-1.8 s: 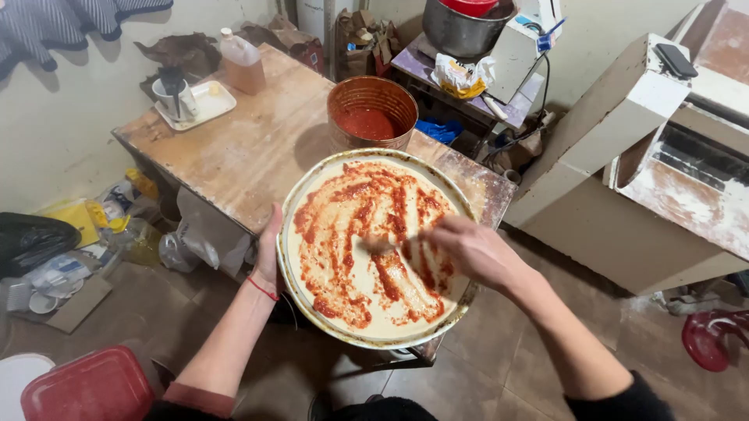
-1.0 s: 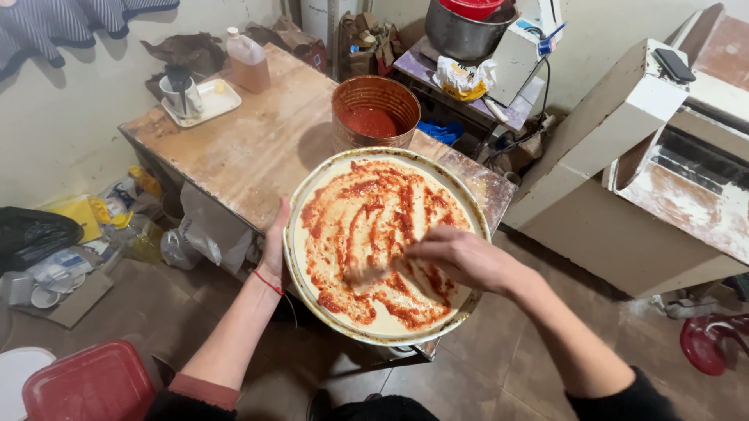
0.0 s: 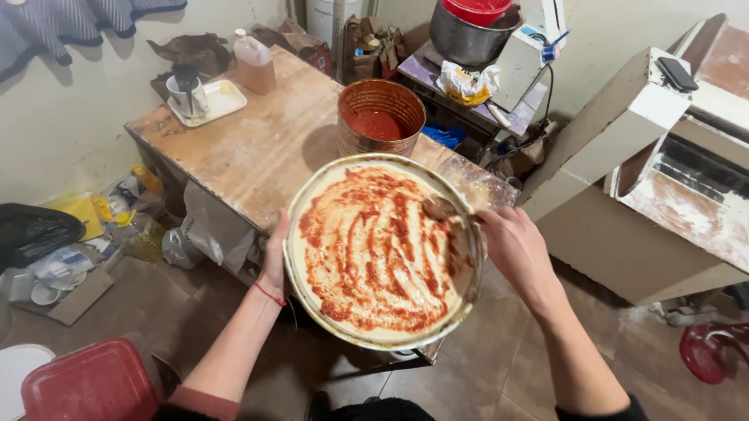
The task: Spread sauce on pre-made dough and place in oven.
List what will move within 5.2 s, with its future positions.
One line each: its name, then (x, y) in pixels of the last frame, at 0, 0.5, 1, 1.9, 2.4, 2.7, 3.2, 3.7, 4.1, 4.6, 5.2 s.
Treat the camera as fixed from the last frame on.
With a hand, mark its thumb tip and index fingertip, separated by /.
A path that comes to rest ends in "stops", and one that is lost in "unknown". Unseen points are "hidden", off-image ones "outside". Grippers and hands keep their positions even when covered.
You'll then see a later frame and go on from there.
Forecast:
round metal pizza pan with dough: (384, 251) (361, 227) (385, 240) (396, 247) (372, 237) (377, 241) (371, 238) (323, 210) (464, 212) outside outside
metal spoon: (459, 214) (435, 278) (394, 245) (397, 226) (447, 226) (432, 240) (448, 265) (452, 267) hidden hidden hidden
left hand: (280, 210)/(323, 207) (258, 214)/(299, 205) (283, 217)/(324, 211) (299, 218)/(336, 214) (267, 214)/(309, 207) (274, 215)/(317, 211) (269, 220)/(311, 211) (218, 220)/(254, 194) (366, 172)/(404, 166) (701, 194)/outside outside
right hand: (483, 226)/(477, 216) (465, 287)/(454, 274) (423, 262)/(413, 240) (428, 230)/(414, 219) (494, 250)/(468, 228) (474, 251)/(448, 232) (481, 270)/(464, 256) (469, 279)/(462, 269) (576, 280)/(554, 264) outside unknown

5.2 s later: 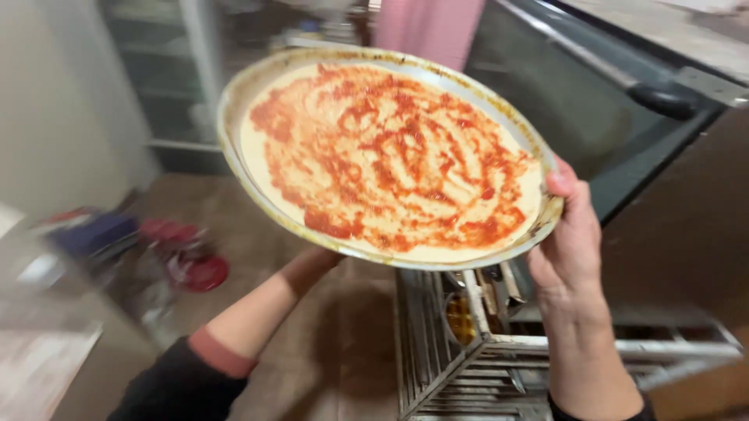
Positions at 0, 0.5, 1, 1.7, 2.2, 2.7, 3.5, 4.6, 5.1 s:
round metal pizza pan with dough: (389, 158) outside outside (721, 40) (647, 62) (736, 41) outside hidden hidden
glass oven door with handle: (573, 123) (573, 123) (543, 117) (518, 113) (474, 176) (470, 163) (463, 118) (458, 164) hidden
left hand: (376, 181)/(379, 150) outside unknown
right hand: (556, 172)/(530, 138) outside outside outside outside outside outside outside unknown

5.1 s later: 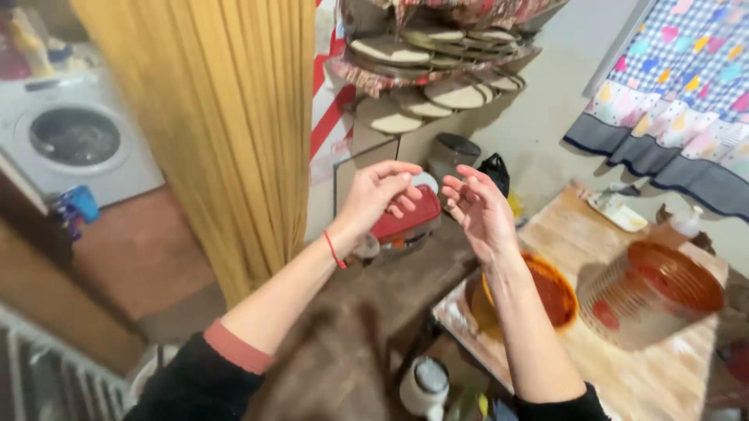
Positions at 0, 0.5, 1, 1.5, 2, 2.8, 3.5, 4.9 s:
round metal pizza pan with dough: (435, 34) (435, 34) (435, 34) (440, 42) (457, 47) (538, 242) (533, 274) (540, 260)
left hand: (405, 175)/(417, 172) (418, 94)/(425, 93) (421, 56)/(424, 53) (435, 57)/(434, 66) (441, 65)/(439, 72) (491, 203)/(513, 229) (525, 218)/(540, 248) (502, 230)/(516, 244)
right hand: (472, 178)/(462, 169) (476, 82)/(472, 82) (466, 38)/(468, 44) (461, 50)/(469, 51) (485, 85)/(502, 86) (597, 346)/(620, 353) (613, 386)/(622, 395) (598, 352)/(591, 354)

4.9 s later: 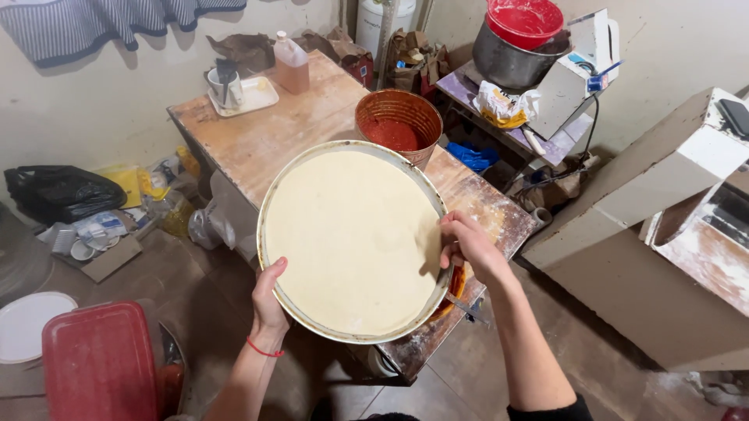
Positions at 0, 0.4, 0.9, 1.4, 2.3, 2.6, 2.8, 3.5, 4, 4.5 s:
round metal pizza pan with dough: (355, 241) (358, 244) (358, 239) (365, 248) (320, 248) (297, 238) (291, 237) (296, 250) (324, 259) (378, 271)
metal spoon: (463, 308) (463, 308) (463, 308) (463, 308) (463, 308) (437, 285) (444, 270) (418, 253) (415, 234) (383, 234)
left hand: (280, 261)/(292, 241) (283, 260)/(297, 239) (283, 262)/(297, 243) (285, 264)/(303, 248) (225, 267)/(254, 242) (192, 278)/(221, 243) (191, 279)/(219, 247) (191, 287)/(225, 256) (235, 275)/(264, 253) (285, 263)/(315, 249)
right hand: (446, 226)/(441, 229) (450, 228)/(451, 226) (376, 238)/(404, 202) (375, 228)/(389, 186) (459, 259)/(464, 245) (454, 303)/(460, 289) (465, 286)/(457, 275) (436, 267)/(425, 250) (442, 253)/(434, 232) (440, 238)/(415, 226)

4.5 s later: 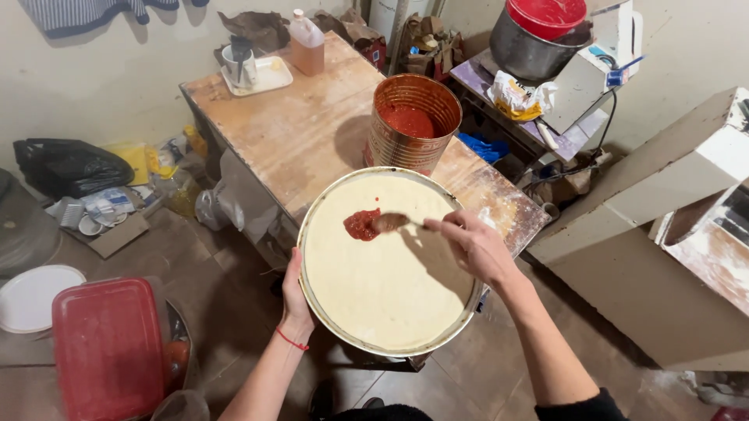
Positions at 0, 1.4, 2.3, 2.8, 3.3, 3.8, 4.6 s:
round metal pizza pan with dough: (391, 261) (411, 249) (416, 239) (426, 249) (317, 224) (298, 225) (350, 245)
metal spoon: (412, 223) (369, 238) (399, 211) (388, 211) (476, 226) (440, 229) (452, 227)
left hand: (294, 250)/(324, 236) (313, 221)/(347, 215) (313, 204)/(349, 198) (327, 200)/(361, 200) (217, 228)/(250, 206) (195, 244)/(227, 216) (249, 230)/(281, 216)
right hand: (451, 229)/(427, 216) (423, 240)/(391, 221) (435, 214)/(423, 201) (417, 217)/(400, 206) (495, 238)/(486, 228) (451, 243)/(444, 235) (468, 240)/(462, 224)

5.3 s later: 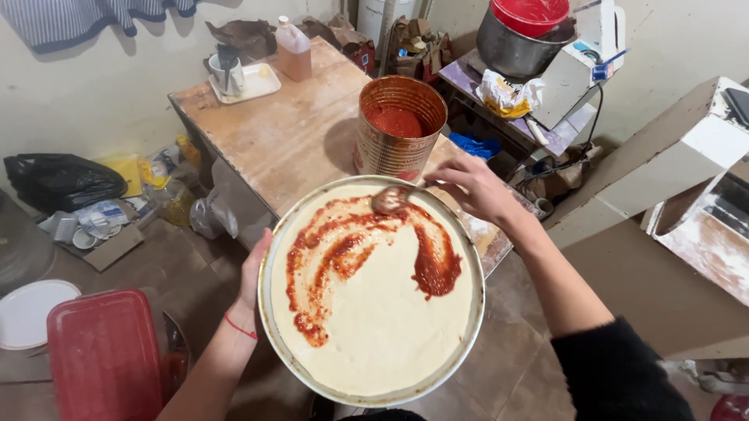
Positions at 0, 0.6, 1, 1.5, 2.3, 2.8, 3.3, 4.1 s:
round metal pizza pan with dough: (371, 290) (344, 246) (343, 237) (338, 223) (355, 244) (346, 241) (363, 245) (388, 240)
metal spoon: (412, 191) (447, 225) (423, 220) (390, 291) (415, 228) (403, 243) (394, 189) (363, 196)
left hand: (267, 231)/(309, 231) (233, 230)/(272, 213) (232, 224)/(271, 205) (230, 226)/(269, 203) (245, 215)/(287, 205) (240, 212)/(281, 203) (258, 205)/(302, 200) (294, 194)/(326, 193)
right hand: (441, 185)/(428, 176) (485, 234)/(464, 222) (458, 227)/(442, 215) (438, 294)/(411, 280) (446, 220)/(430, 214) (448, 244)/(421, 234) (435, 204)/(411, 182) (402, 201)/(377, 190)

